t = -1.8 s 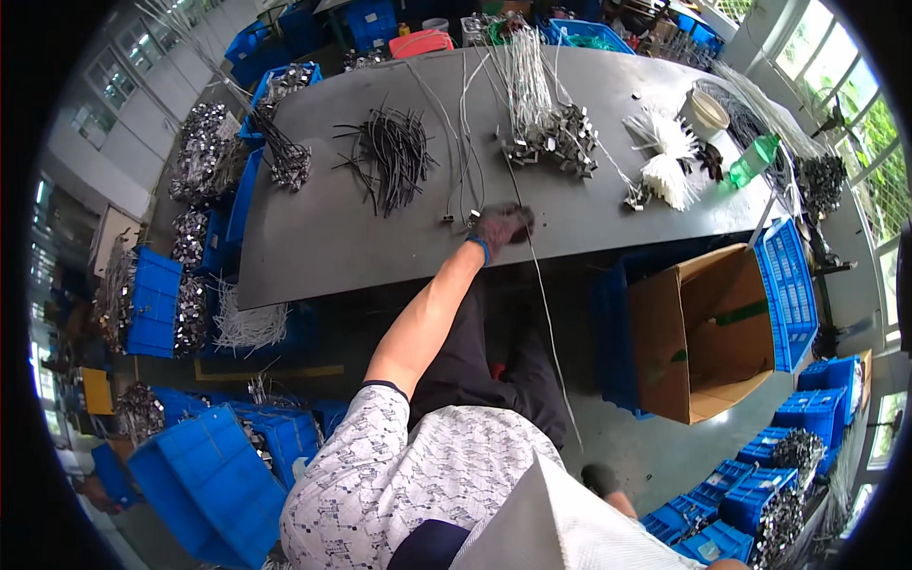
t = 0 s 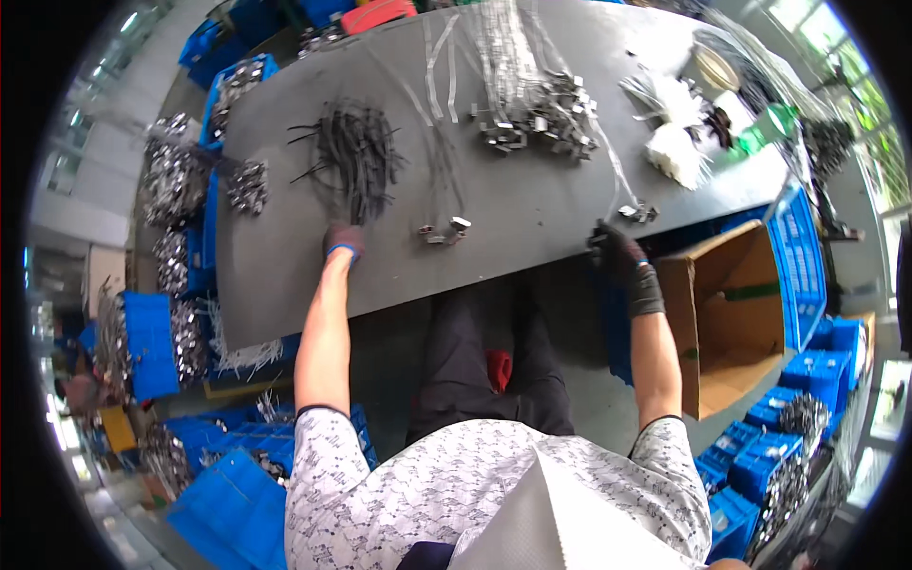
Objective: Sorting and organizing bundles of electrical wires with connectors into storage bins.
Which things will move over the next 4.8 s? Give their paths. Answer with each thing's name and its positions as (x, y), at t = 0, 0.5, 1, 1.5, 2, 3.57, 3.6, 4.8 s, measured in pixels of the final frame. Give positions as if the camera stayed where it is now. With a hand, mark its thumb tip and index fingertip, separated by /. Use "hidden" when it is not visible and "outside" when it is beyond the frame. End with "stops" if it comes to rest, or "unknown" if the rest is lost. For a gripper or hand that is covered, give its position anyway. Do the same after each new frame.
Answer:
white wire with metal connector: hidden (613, 155) (597, 259) (589, 320) (594, 336) (456, 121) (462, 120) hidden
black sleeve tube: (339, 197) (409, 193) (499, 193) (595, 201) (563, 201) (470, 173) (476, 175) hidden
left hand: (356, 232)/(357, 239) (589, 213)/(584, 212) (612, 157)/(615, 160) (598, 237)/(599, 245) (589, 220)/(589, 225) (475, 214)/(473, 221) (463, 207)/(461, 211) (387, 216)/(379, 217)
right hand: (599, 224)/(590, 233) (590, 229)/(592, 228) (591, 363)/(592, 354) (589, 503)/(588, 501) (597, 482)/(596, 478) (562, 211)/(572, 204) (583, 206)/(597, 196) (606, 430)/(606, 425)

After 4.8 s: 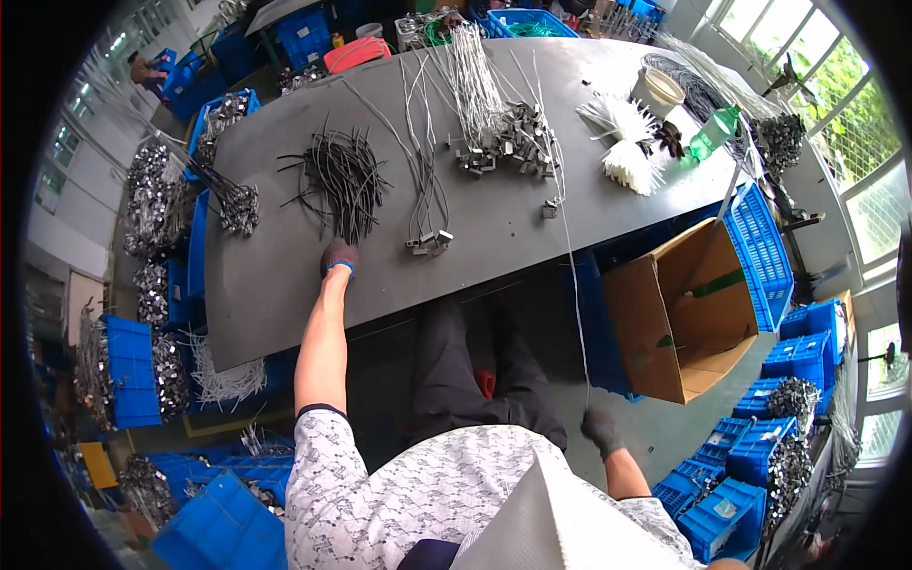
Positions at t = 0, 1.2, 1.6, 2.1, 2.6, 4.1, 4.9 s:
white wire with metal connector: (573, 271) (526, 304) (513, 316) (495, 220) (423, 152) stops
black sleeve tube: (342, 221) (432, 182) (439, 193) (506, 240) (441, 190) (452, 196) (452, 196)
white wire with metal connector: hidden hidden hidden hidden hidden (546, 125) (586, 289)
left hand: (352, 244)/(344, 246) (477, 198)/(477, 202) (459, 221)/(456, 223) (525, 263)/(522, 269) (462, 229)/(463, 237) (363, 276)/(355, 273) (493, 271)/(493, 273)
right hand: (587, 420)/(587, 415) (586, 451)/(585, 447) (588, 456)/(586, 450) (543, 331)/(542, 320) (519, 219)/(529, 209) (544, 191)/(550, 192) (579, 450)/(579, 448)

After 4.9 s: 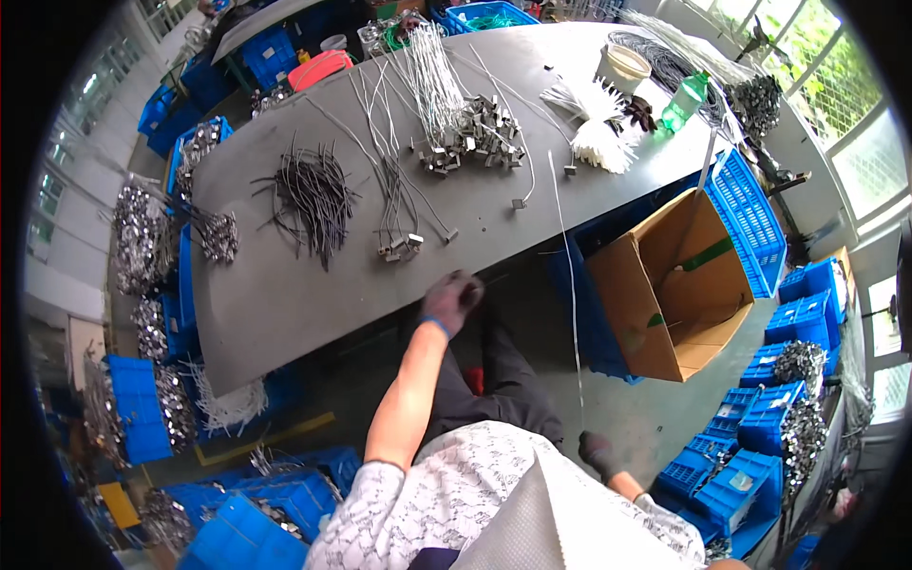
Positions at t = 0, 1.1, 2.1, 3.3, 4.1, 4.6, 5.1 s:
white wire with metal connector: (571, 278) (513, 315) hidden hidden hidden hidden hidden
white wire with metal connector: (519, 131) (519, 131) (519, 131) (571, 323) (527, 307) (509, 317) (499, 284)
black sleeve tube: hidden hidden (312, 217) (351, 258) (466, 200) (382, 191) (444, 211)
left hand: (465, 272)/(467, 275) (482, 275)/(481, 272) (335, 230)/(330, 233) (403, 261)/(406, 267) (502, 228)/(502, 230) (421, 198)/(423, 200) (480, 249)/(477, 255)
right hand: (583, 442)/(583, 440) (598, 444)/(593, 439) (503, 218)/(515, 214) (598, 444)/(597, 445) (587, 462)/(581, 455) (599, 450)/(596, 444) (559, 388)/(560, 386)

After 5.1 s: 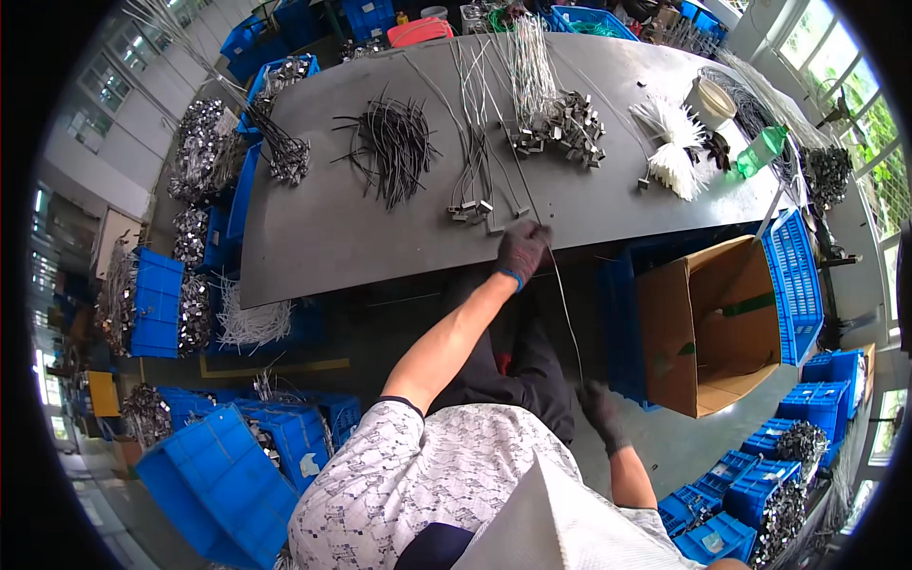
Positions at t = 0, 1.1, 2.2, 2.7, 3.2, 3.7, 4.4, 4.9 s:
white wire with metal connector: (613, 108) (591, 102) (619, 314) (622, 252) (533, 270) (532, 286) (525, 193) hidden
black sleeve tube: hidden (372, 186) (379, 195) (388, 234) (452, 209) (426, 157) (531, 209) hidden
left hand: (549, 230)/(544, 236) (392, 210)/(373, 211) (391, 227)/(386, 229) (405, 277)/(406, 279) (520, 225)/(523, 228) (459, 157)/(463, 164) (549, 252)/(546, 256) (476, 201)/(472, 212)
right hand: (582, 390)/(584, 389) (628, 176)/(639, 188) (584, 487)/(588, 483) (598, 448)/(594, 439) (591, 422)/(584, 415) (605, 451)/(603, 447) (561, 291)/(559, 285) (523, 203)/(528, 195)

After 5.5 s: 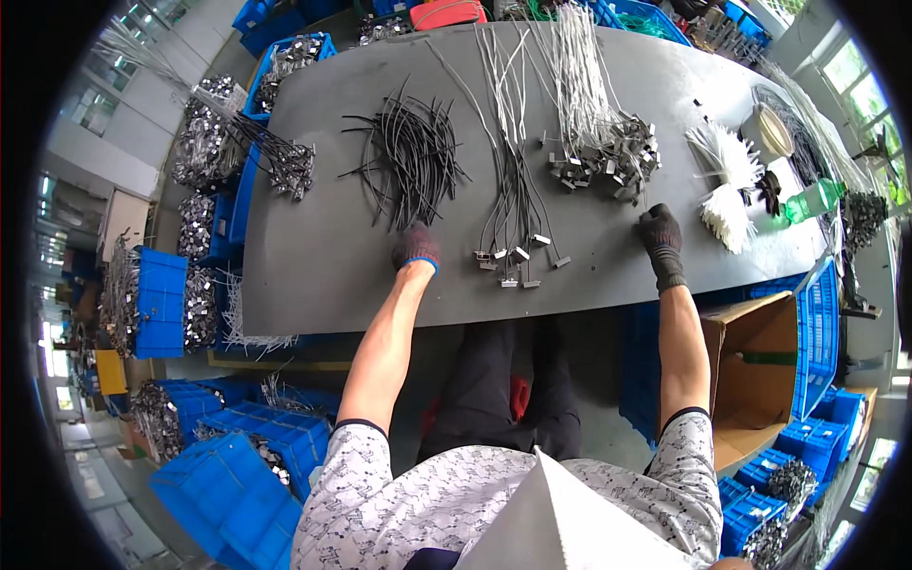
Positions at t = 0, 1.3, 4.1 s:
white wire with metal connector: (624, 135) (605, 384) hidden
black sleeve tube: (416, 204) (601, 294) hidden
left hand: (426, 237)/(418, 230) (625, 320)/(626, 325) (465, 284)/(463, 285)
right hand: (642, 210)/(653, 213) (565, 528)/(565, 525) (618, 347)/(614, 345)

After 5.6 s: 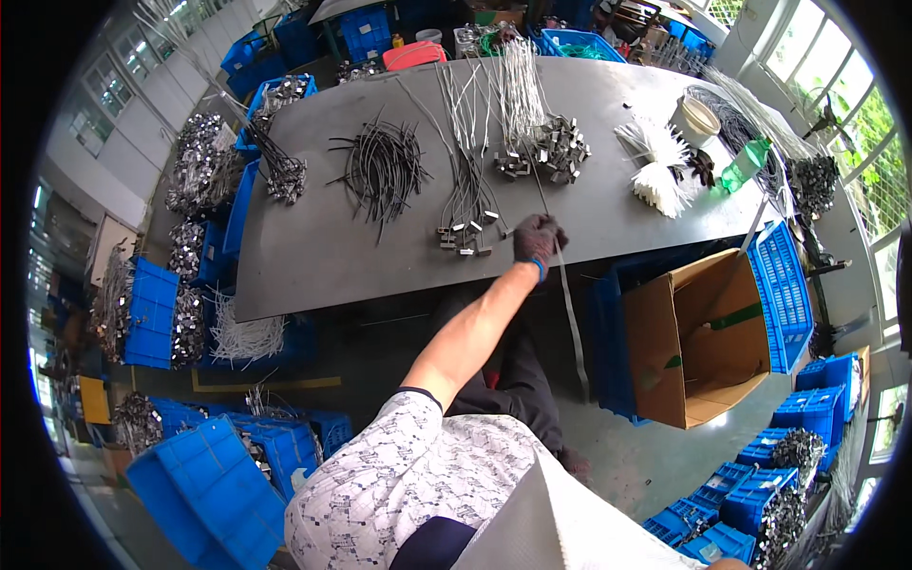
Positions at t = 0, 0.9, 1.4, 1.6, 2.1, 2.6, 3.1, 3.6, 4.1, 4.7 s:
white wire with metal connector: (566, 292) (506, 179) hidden hidden hidden hidden hidden hidden hidden hidden
black sleeve tube: (542, 192) (511, 223) hidden hidden hidden hidden hidden hidden hidden hidden
white wire with metal connector: hidden hidden (546, 116) (552, 121) (571, 133) (582, 311) (571, 331) (540, 319) (547, 345) (529, 179)
black sleeve tube: hidden hidden hidden (372, 211) (406, 223) (427, 211) (532, 239) (456, 167) (504, 192) (532, 228)
left hand: (555, 215)/(555, 219) (519, 267)/(519, 271) (406, 225)/(394, 220) (378, 240)/(370, 238) (407, 256)/(405, 258) (469, 250)/(471, 254) (571, 276)/(571, 283) (499, 185)/(503, 193) (526, 232)/(527, 240) (534, 283)/(531, 284)
right hand: (561, 458)/(562, 457) (532, 256)/(521, 259) (562, 178)/(578, 168) (563, 191)/(573, 184) (576, 214)/(578, 211) (586, 465)/(587, 470) (577, 504)/(574, 496) (587, 487)/(586, 483) (589, 485)/(586, 479) (545, 274)/(542, 273)

